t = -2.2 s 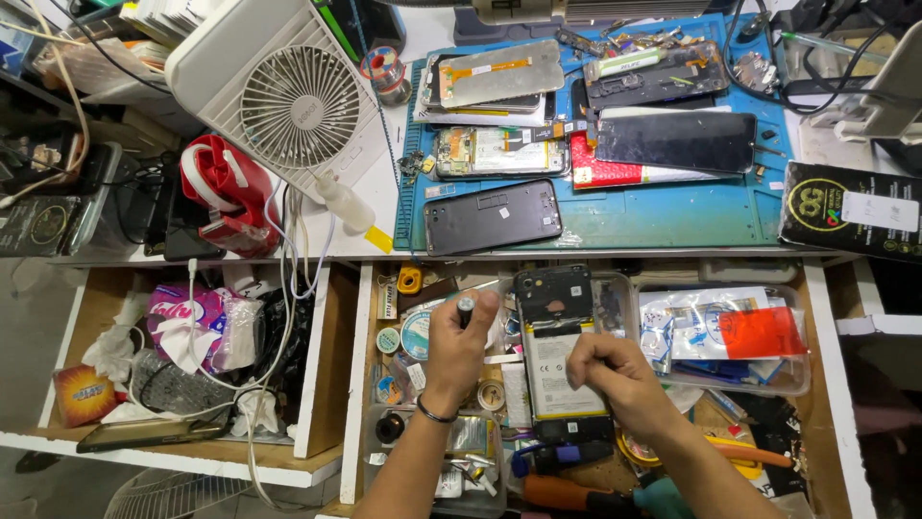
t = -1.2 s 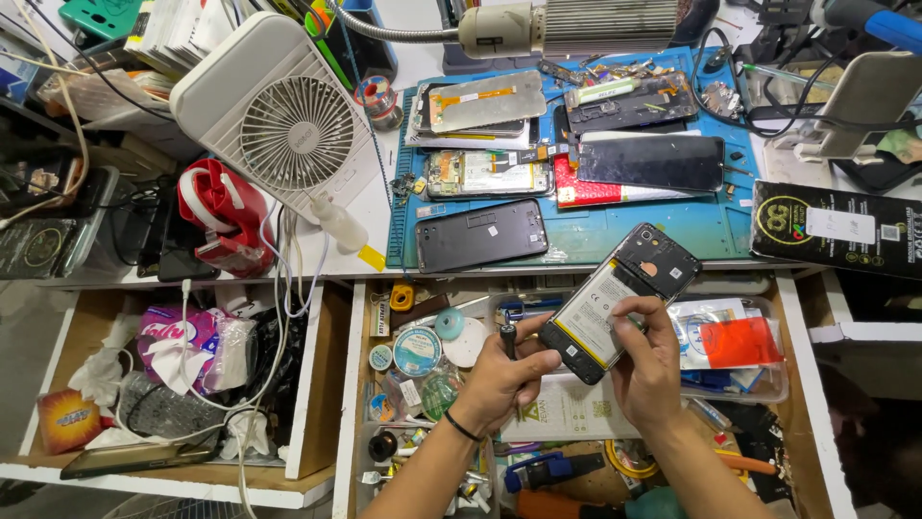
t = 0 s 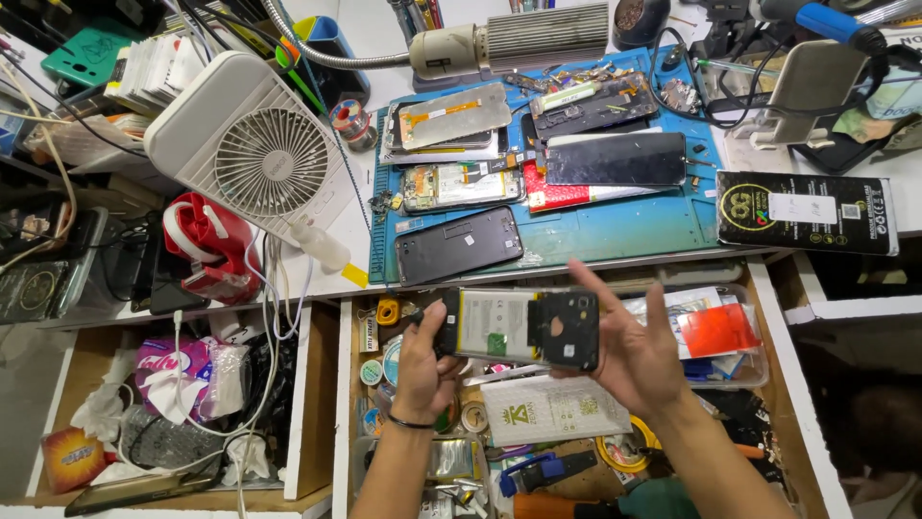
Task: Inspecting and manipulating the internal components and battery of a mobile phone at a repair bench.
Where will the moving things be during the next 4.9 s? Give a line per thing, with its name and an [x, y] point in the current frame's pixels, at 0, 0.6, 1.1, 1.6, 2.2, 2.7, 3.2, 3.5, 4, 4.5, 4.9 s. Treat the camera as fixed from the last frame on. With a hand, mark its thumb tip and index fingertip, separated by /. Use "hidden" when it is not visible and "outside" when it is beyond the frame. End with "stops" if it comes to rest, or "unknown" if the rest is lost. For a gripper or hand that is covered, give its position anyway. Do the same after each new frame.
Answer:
opened phone with exposed battery: [516, 326] [539, 404] [585, 312] stops
small black precision screwdriver: [421, 320] [455, 334] [418, 317] [432, 230] [458, 237] [451, 249] [451, 265] [471, 263] hidden hidden hidden
left hand: [443, 306]/[455, 310] [484, 325]/[499, 324] [424, 313]/[396, 295] [422, 215]/[404, 216] [476, 233]/[456, 224] [467, 246]/[442, 243] [470, 266]/[464, 262] [463, 272]/[483, 247] [460, 277]/[493, 238] [455, 274]/[489, 234] [449, 272]/[490, 236]
right hand: [669, 286]/[577, 260] [529, 393]/[517, 344] [591, 307]/[598, 254] [595, 289]/[574, 257] stops

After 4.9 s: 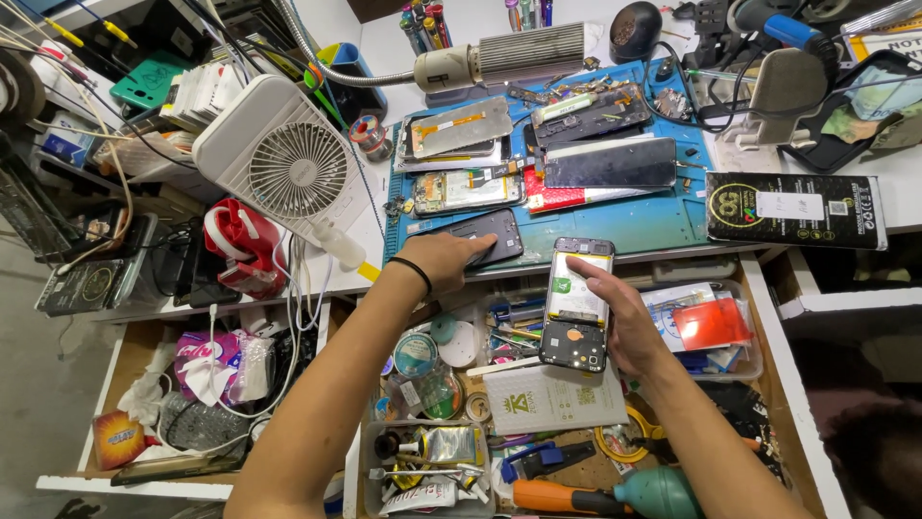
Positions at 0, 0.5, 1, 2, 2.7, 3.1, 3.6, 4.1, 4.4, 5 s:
opened phone with exposed battery: [578, 304] [577, 303] [578, 304] [567, 323] [571, 325] [567, 329] stops
small black precision screwdriver: hidden [475, 258] [472, 253] [515, 331] [509, 326] [507, 325] [509, 327] [516, 329] [516, 329] [503, 321]
left hand: [453, 271]/[492, 238] [461, 272]/[487, 227] [462, 263]/[486, 214] [518, 342]/[509, 272] [527, 334]/[507, 308] [524, 331]/[507, 311] [526, 333]/[509, 312] [532, 335]/[516, 315] [533, 336]/[516, 314] [518, 326]/[495, 304]
right hand: [590, 280]/[572, 256] [591, 281]/[573, 257] [590, 280]/[568, 263] [544, 314]/[542, 317] [568, 302]/[573, 317] [569, 299]/[572, 325] [570, 297]/[573, 332] [567, 299]/[576, 333] [565, 300]/[579, 335] [574, 298]/[563, 328]

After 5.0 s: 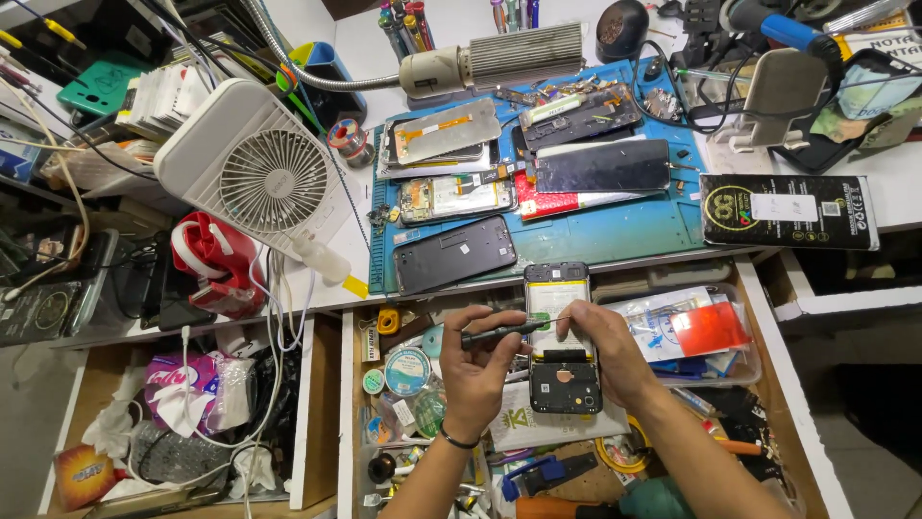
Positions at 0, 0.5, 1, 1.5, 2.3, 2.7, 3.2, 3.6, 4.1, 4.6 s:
opened phone with exposed battery: [562, 337] [563, 336] [561, 339] [560, 339] [566, 331] [568, 318] stops
small black precision screwdriver: [501, 333] [506, 335] [509, 334] [508, 335] [482, 320] [475, 254] [541, 244] [541, 241] [542, 239] [554, 239]
left hand: [517, 338]/[492, 315] [521, 342]/[502, 316] [521, 342]/[502, 318] [523, 343]/[502, 317] [499, 325]/[462, 296] [489, 263]/[458, 226] [549, 249]/[546, 195] [549, 248]/[549, 193] [548, 248]/[554, 191] [567, 246]/[584, 207]
right hand: [573, 305]/[562, 336] [566, 307]/[570, 338] [563, 308]/[568, 340] [563, 308]/[570, 340] [605, 284]/[568, 330] [566, 303]/[559, 315] [573, 316]/[557, 308] stops

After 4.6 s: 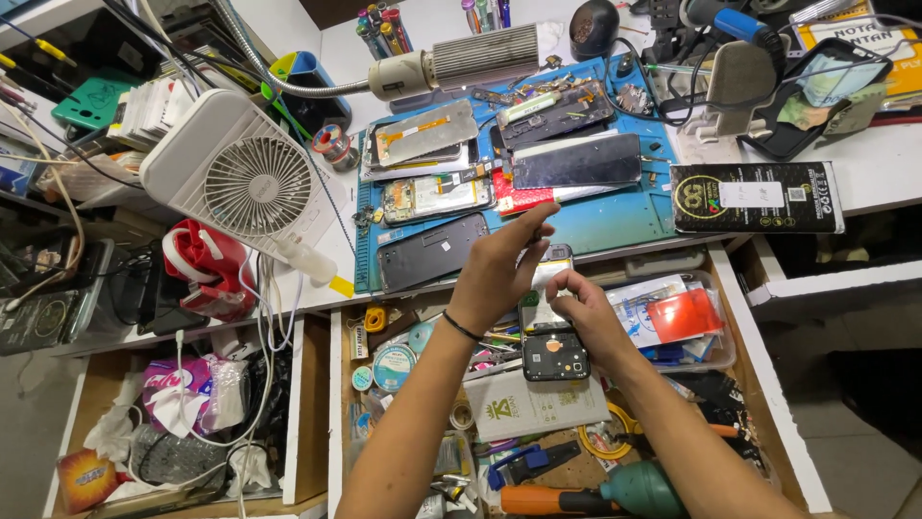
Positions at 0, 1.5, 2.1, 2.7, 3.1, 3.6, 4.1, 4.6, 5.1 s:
left hand: [544, 244]/[557, 206] [543, 246]/[553, 203] [544, 233]/[540, 197] [539, 235]/[531, 192] [551, 226]/[541, 191] [549, 237]/[559, 195] [539, 233]/[535, 193] [543, 232]/[526, 189] [543, 249]/[550, 196]
right hand: [551, 312]/[543, 305] [546, 302]/[572, 238] stops

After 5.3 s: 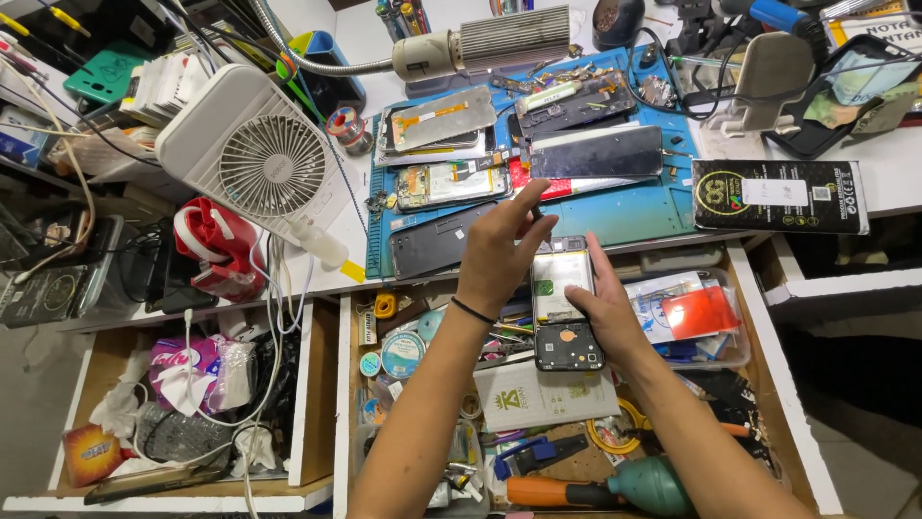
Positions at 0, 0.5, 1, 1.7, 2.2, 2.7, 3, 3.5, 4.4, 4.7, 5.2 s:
small black precision screwdriver: [537, 219] [468, 202] [437, 226] [458, 275] [511, 290] [504, 297] [507, 300] [508, 299] [538, 235] [543, 234] [562, 230]
left hand: [553, 219]/[546, 178] [476, 208]/[447, 165] [438, 228]/[422, 204] [461, 281]/[432, 254] [501, 300]/[480, 270] [507, 306]/[464, 271] [510, 308]/[471, 274] [514, 309]/[481, 272] [546, 244]/[541, 197] [551, 244]/[549, 197] [577, 238]/[595, 192]
right hand: [567, 291]/[591, 231] [564, 288]/[584, 222] [556, 300]/[534, 274] [553, 287]/[538, 278] [545, 291]/[544, 294] [557, 280]/[544, 306] [558, 285]/[545, 313] [556, 289]/[554, 322] [579, 273]/[559, 305] [578, 271]/[557, 304] [578, 272]/[562, 286]

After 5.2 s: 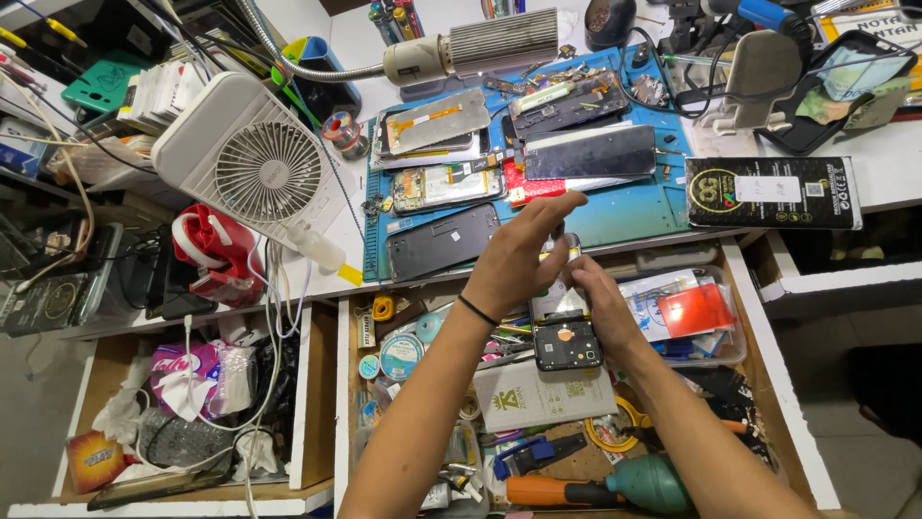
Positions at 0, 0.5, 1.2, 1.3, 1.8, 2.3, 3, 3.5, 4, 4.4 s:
opened phone with exposed battery: [562, 303] [562, 304] [563, 302] [563, 301] [562, 303] [561, 303] [560, 300] [561, 300] [561, 305] [543, 333]
small black precision screwdriver: [556, 231] [548, 220] [550, 222] [549, 219] [557, 221] [558, 222] [549, 218] [549, 219] [529, 230] [454, 281]
left hand: [572, 238]/[588, 192] [578, 218]/[555, 176] [581, 220]/[562, 179] [565, 213]/[561, 182] [567, 222]/[573, 185] [569, 225]/[581, 183] [566, 223]/[563, 187] [563, 219]/[565, 185] [535, 238]/[540, 197] [482, 269]/[490, 287]
right hand: [574, 272]/[558, 286] [573, 269]/[562, 234] [566, 279]/[585, 227] [574, 280]/[588, 229] [569, 284]/[588, 229] [567, 280]/[586, 226] [562, 286]/[583, 224] [561, 283]/[586, 223] [562, 293]/[586, 226] [555, 314]/[564, 242]

